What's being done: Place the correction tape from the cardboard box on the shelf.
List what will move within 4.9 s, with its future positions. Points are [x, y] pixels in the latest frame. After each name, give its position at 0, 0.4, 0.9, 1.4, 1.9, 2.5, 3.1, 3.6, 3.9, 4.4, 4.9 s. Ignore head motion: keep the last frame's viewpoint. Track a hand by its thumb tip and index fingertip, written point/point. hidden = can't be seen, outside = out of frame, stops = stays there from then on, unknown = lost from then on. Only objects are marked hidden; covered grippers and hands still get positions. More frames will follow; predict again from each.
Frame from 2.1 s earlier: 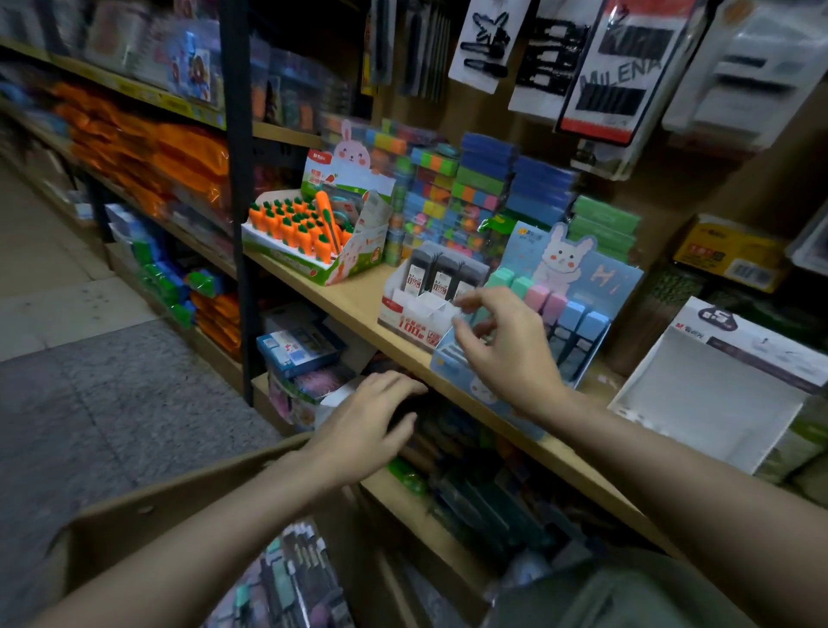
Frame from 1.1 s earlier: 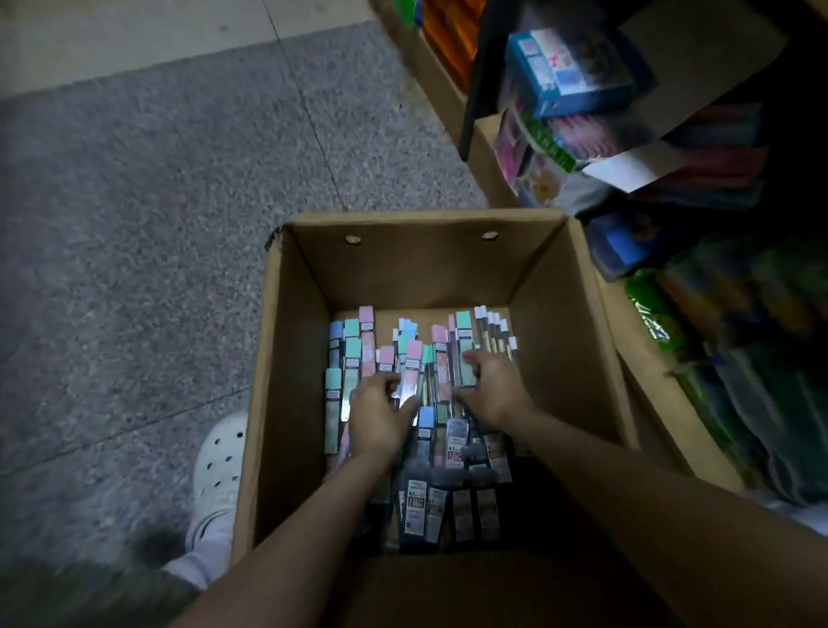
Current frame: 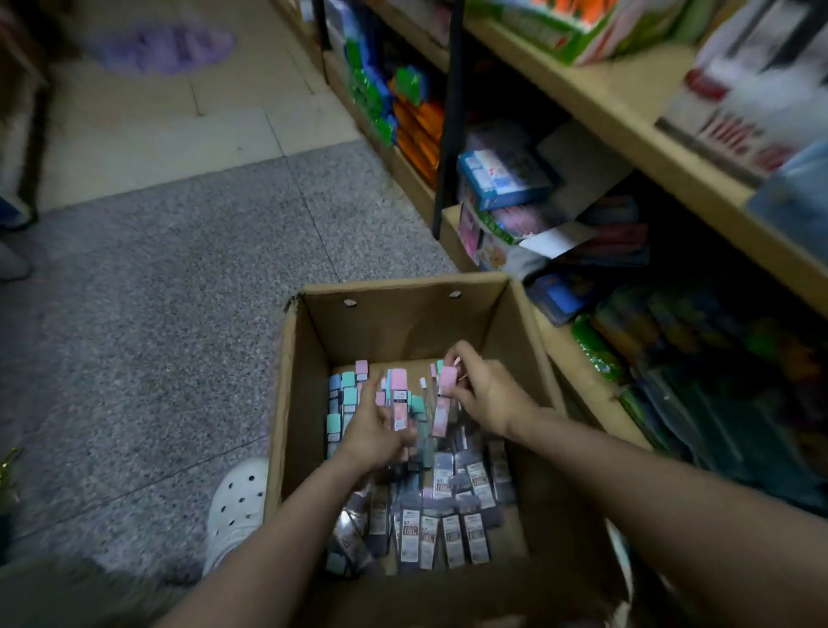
pink lead refill case: [444, 399] [636, 299] outside outside outside outside hidden hidden hidden hidden hidden
pink lead refill case: [400, 399] [519, 283] [777, 208] [811, 206] [807, 196] outside outside outside outside outside hidden
left hand: [416, 432]/[391, 370] [539, 303]/[556, 219] outside outside outside outside outside outside [821, 289]/outside [691, 316]/[715, 301] [401, 473]/[400, 465]
right hand: [448, 391]/[449, 371] [639, 276]/[680, 239] outside outside outside outside outside outside outside outside [460, 461]/[468, 439]

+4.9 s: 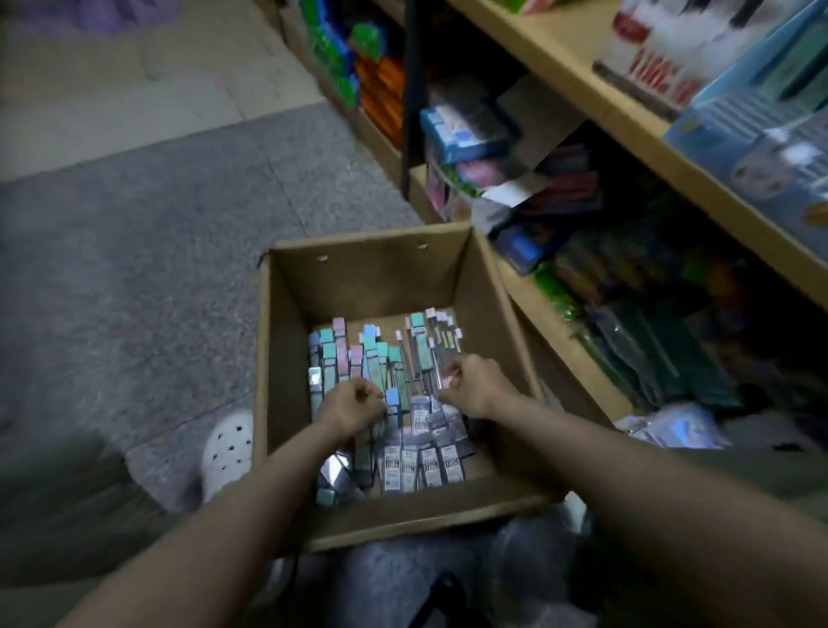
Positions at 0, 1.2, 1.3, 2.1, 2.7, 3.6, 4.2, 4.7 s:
grey lead refill case: hidden [369, 396] [369, 391] [343, 388] [341, 398] [367, 347] [566, 122] [661, 96]
grey lead refill case: [420, 421] [399, 387] [390, 393] [361, 392] [361, 400] [387, 352] [608, 132] [717, 93]
blue lead refill case: [393, 413] [393, 413] [393, 413] [393, 413] [394, 408] [429, 338] [717, 84] outside
left hand: [381, 410]/[380, 403] [355, 373]/[356, 366] [354, 367]/[352, 360] [360, 386]/[340, 379] [362, 393]/[345, 389] [389, 343]/[371, 336] [609, 124]/[588, 105] [721, 78]/[703, 48]
right hand: [434, 393]/[442, 375] [401, 370]/[399, 353] [390, 377]/[388, 358] [399, 397]/[400, 383] [386, 411]/[397, 378] [432, 329]/[434, 299] [726, 49]/outside outside

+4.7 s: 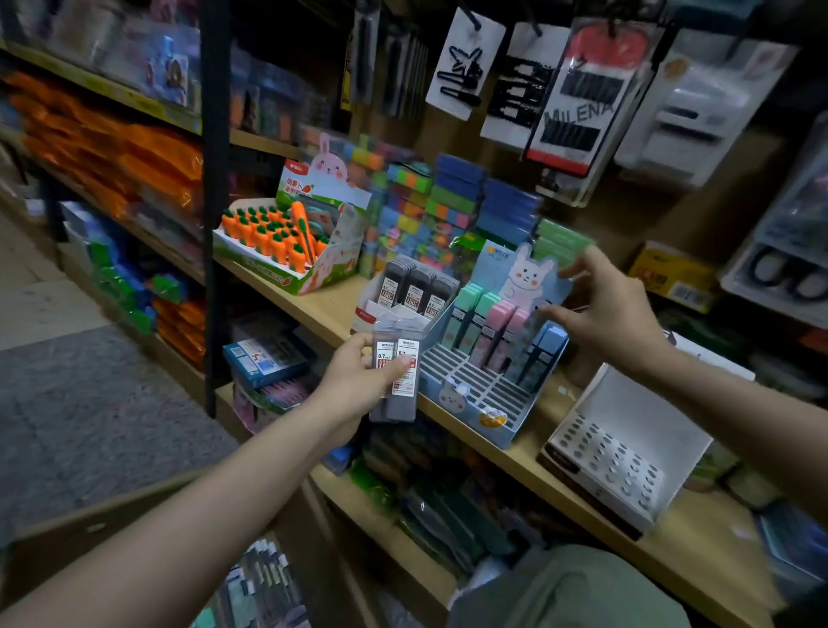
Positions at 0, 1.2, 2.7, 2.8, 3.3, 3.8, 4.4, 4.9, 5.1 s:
grey lead refill case: [383, 366] [397, 383] hidden hidden hidden hidden hidden hidden hidden
grey lead refill case: [405, 372] [418, 391] [401, 280] [408, 266] [388, 271] [385, 289] hidden hidden hidden
blue lead refill case: [538, 347] [525, 350] [515, 358] [515, 358] [515, 358] [515, 358] [515, 358] hidden hidden
left hand: [408, 359]/[396, 341] [423, 378]/[413, 357] [365, 308]/[350, 287] [366, 318]/[361, 290] [378, 328]/[377, 295] [375, 333]/[374, 296] [283, 459]/[290, 448] outside outside
right hand: [534, 311]/[560, 281] [530, 329]/[531, 306] [411, 250]/[416, 235] [419, 236]/[425, 224] [394, 236]/[406, 234] [384, 271]/[393, 256] [313, 441]/[304, 439] outside outside

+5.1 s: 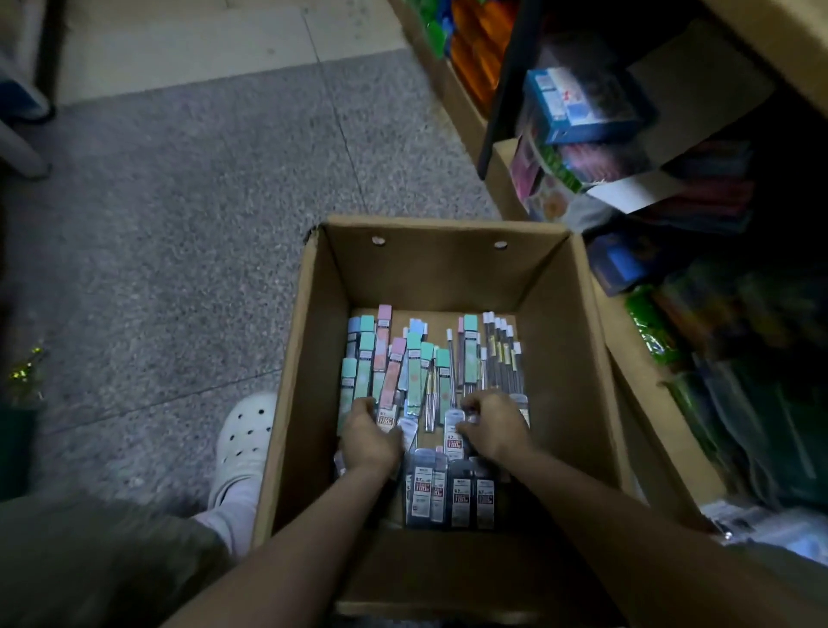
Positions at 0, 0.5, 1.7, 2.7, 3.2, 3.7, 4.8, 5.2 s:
grey lead refill case: [384, 422] [376, 436] [382, 381] outside outside outside outside outside
pink lead refill case: [392, 369] [392, 369] [403, 366] outside outside outside hidden outside
green lead refill case: [471, 348] [471, 348] [467, 380] hidden hidden outside hidden hidden
left hand: [400, 428]/[376, 402] [396, 446]/[390, 436] [405, 383]/[390, 384] outside outside outside outside outside
right hand: [457, 423]/[461, 404] [466, 370]/[477, 351] [464, 384]/[474, 357] unknown

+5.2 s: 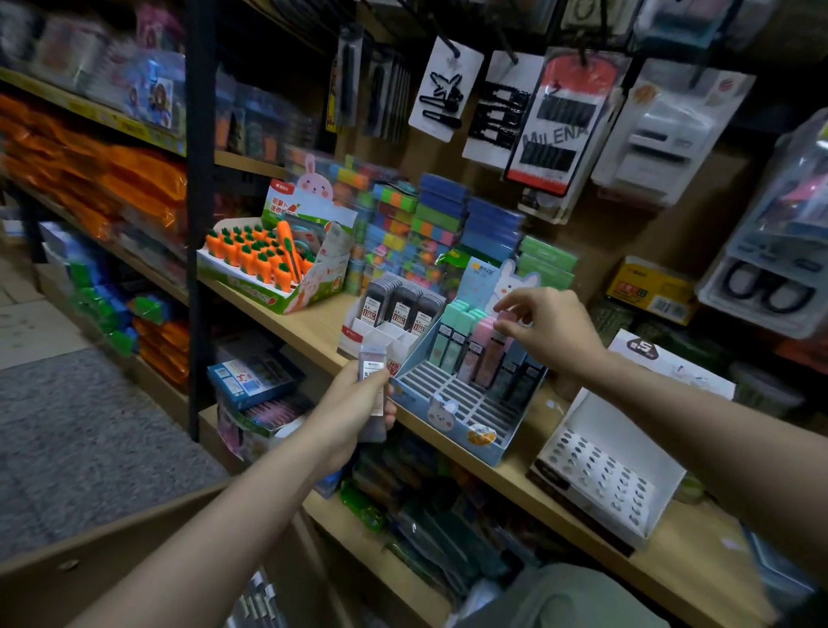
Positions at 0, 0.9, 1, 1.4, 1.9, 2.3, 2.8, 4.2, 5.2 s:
grey lead refill case: [373, 387] [396, 380] [396, 377] [397, 358] [380, 286] [372, 307] [362, 311] hidden hidden
left hand: [386, 367]/[390, 368] [408, 383]/[403, 363] [404, 379]/[401, 356] [399, 357]/[406, 344] [366, 351]/[363, 310] [368, 350]/[358, 307] [342, 377]/[346, 345] outside outside
right hand: [494, 319]/[493, 306] [493, 340]/[504, 333] [492, 337]/[504, 330] [399, 337]/[402, 315] [385, 261]/[391, 246] [373, 291]/[376, 272] [391, 300]/[392, 299] outside outside

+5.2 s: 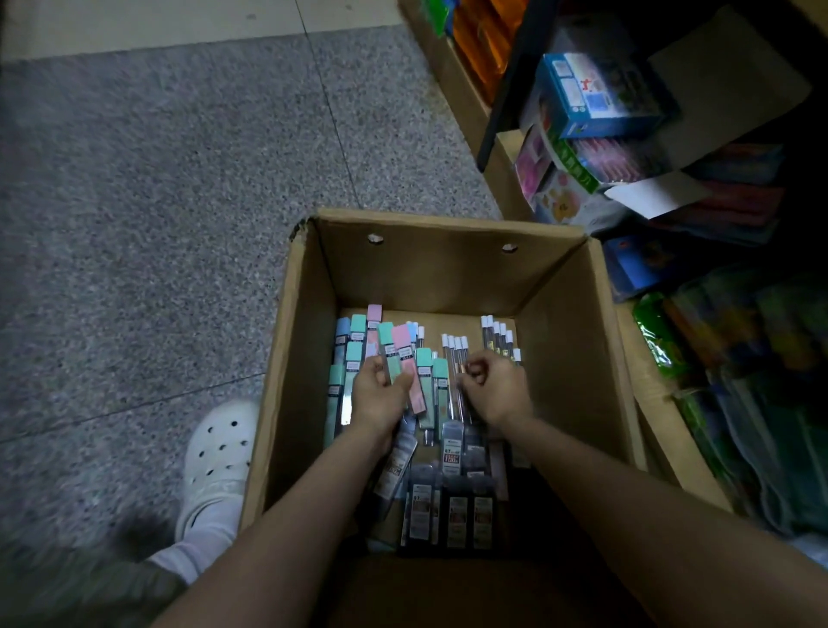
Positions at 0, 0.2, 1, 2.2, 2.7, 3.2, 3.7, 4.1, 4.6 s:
pink lead refill case: [409, 368] [405, 373] [495, 328] outside outside outside hidden hidden outside
green lead refill case: [389, 352] [386, 358] [482, 298] outside outside outside outside outside outside
green lead refill case: [441, 388] [441, 388] [557, 333] hidden outside hidden hidden hidden hidden
left hand: [406, 370]/[400, 367] [403, 370]/[397, 366] [498, 328]/[498, 310] outside outside outside outside outside outside
right hand: [458, 375]/[464, 362] [429, 390]/[437, 350] [552, 309]/[588, 270] unknown

